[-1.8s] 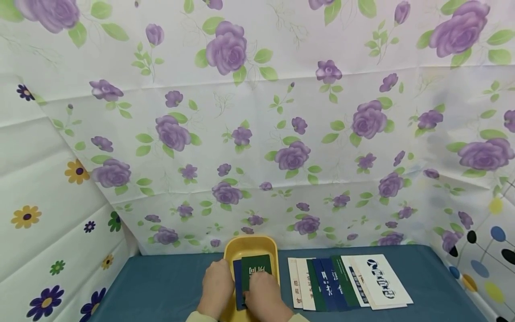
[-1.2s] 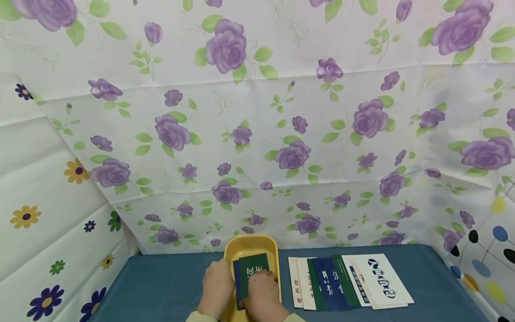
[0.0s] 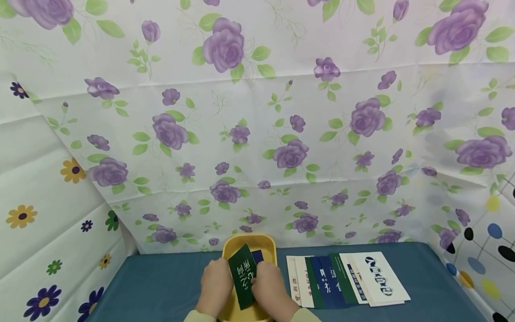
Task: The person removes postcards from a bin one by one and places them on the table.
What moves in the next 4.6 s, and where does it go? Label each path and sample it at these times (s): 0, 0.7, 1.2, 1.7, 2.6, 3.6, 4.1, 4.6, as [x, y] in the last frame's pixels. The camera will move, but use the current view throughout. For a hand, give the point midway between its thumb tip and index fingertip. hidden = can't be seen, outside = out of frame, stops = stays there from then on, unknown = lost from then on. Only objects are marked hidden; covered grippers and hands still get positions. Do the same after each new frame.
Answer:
green postcard with large white characters: [245, 276] [266, 254] [297, 242] [333, 233] [370, 234] [390, 271] [388, 275] [386, 275]
right hand: [252, 277] [273, 256] [305, 246] [339, 237] [382, 240] [399, 276] [396, 279] [393, 280]

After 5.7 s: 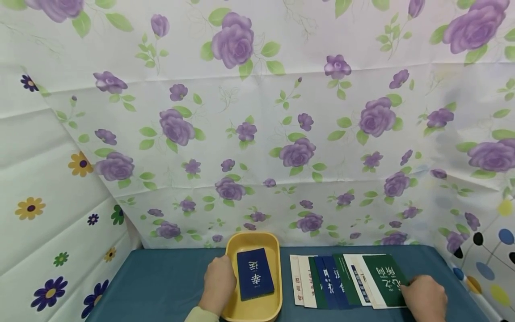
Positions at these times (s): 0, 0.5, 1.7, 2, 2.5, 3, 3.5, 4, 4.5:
right hand: [397, 285] [397, 274] [273, 244] [253, 259] [249, 269] [250, 272] [250, 275] [256, 274] [258, 272]

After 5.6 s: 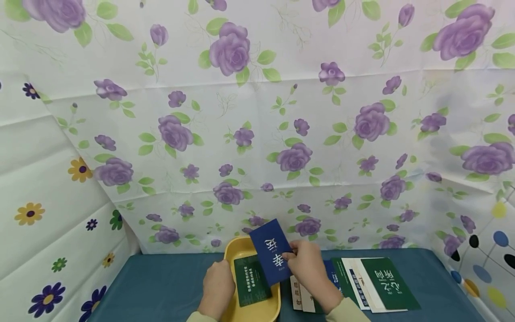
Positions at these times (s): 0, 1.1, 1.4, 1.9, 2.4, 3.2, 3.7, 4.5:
blue postcard with two white characters: [273, 252] [341, 236] [361, 238] [400, 253] [400, 271] [397, 282] stops
right hand: [281, 247] [350, 236] [370, 240] [407, 255] [407, 275] [403, 287] [403, 288] [397, 278]

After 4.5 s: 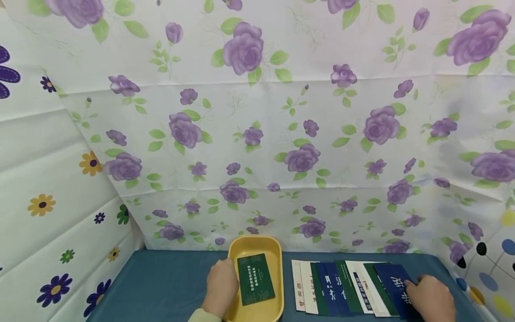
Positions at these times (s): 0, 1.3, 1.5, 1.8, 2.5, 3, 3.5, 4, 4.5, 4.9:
green postcard with small white text: [256, 279] [256, 279] [256, 279] [256, 279] [254, 278] [255, 278] [253, 277] [251, 279] [249, 278] [247, 272]
right hand: [401, 283] [304, 241] [292, 243] [271, 250] [248, 279] [250, 282] [248, 286] [254, 277] [254, 278] [252, 274]

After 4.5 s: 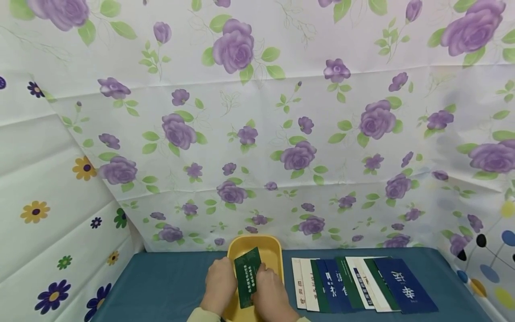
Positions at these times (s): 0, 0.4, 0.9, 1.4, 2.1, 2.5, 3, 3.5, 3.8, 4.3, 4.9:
green postcard with small white text: [249, 277] [247, 272] [250, 259] [270, 243] [337, 227] [372, 226] [408, 244] [417, 273] [415, 280] [413, 283] [413, 284]
right hand: [254, 277] [252, 273] [257, 264] [278, 246] [346, 231] [381, 231] [418, 247] [426, 280] [423, 289] [422, 291] [421, 293]

